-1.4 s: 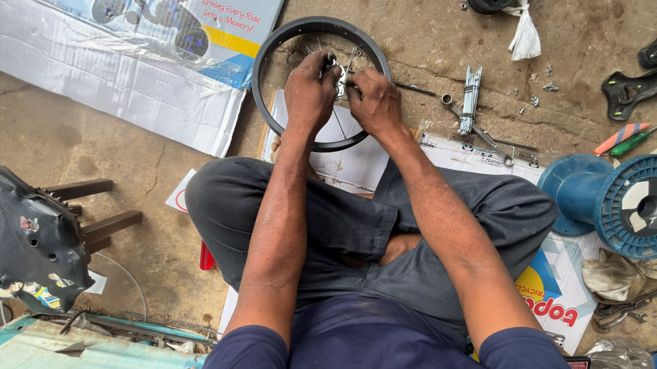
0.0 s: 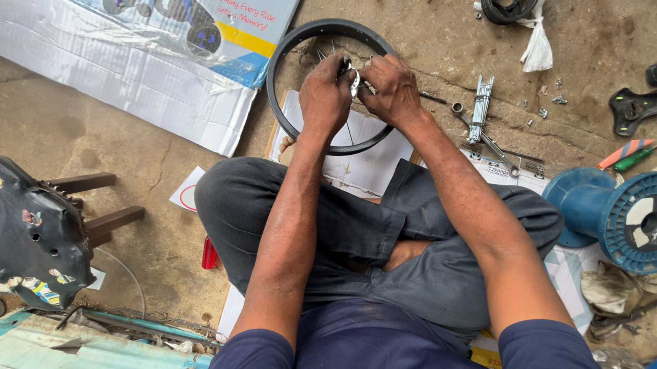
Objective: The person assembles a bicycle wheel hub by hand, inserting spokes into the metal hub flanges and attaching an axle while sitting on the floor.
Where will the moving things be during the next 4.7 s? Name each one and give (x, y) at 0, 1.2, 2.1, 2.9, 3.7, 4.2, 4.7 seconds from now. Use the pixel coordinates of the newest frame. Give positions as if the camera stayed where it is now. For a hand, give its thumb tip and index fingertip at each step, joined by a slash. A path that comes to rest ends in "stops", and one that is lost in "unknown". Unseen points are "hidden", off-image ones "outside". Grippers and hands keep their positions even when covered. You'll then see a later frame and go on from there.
left hand: (351, 71)/(344, 57) (352, 73)/(346, 61) (353, 72)/(346, 59) (353, 80)/(341, 58) (372, 104)/(380, 99) (372, 98)/(377, 104) (371, 100)/(376, 105)
right hand: (362, 83)/(365, 79) (358, 87)/(362, 77) (360, 86)/(364, 82) (382, 101)/(386, 96) (384, 108)/(381, 102) (376, 112)/(380, 108) (378, 118)/(381, 107)

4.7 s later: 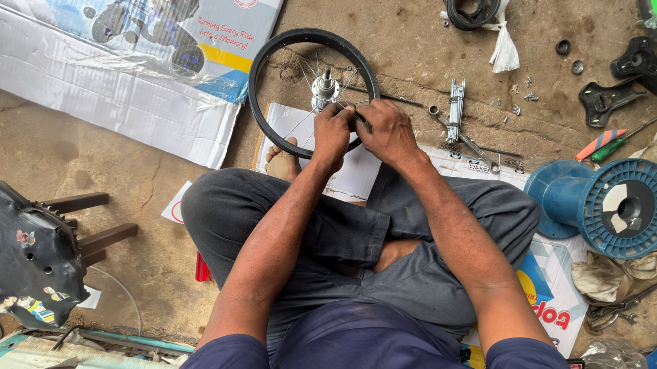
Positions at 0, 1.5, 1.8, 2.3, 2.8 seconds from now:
black bicycle wheel rim: (314, 93) (322, 89) (323, 88) (327, 88) (326, 94)
left hand: (350, 107)/(356, 111) (355, 116)/(356, 106) (362, 115)/(363, 101) (361, 124)/(357, 122) (356, 125)/(356, 118)
right hand: (358, 123)/(360, 113) (359, 134)/(364, 123) (383, 124)/(379, 130) (378, 123)/(377, 125) (385, 117)/(379, 127)

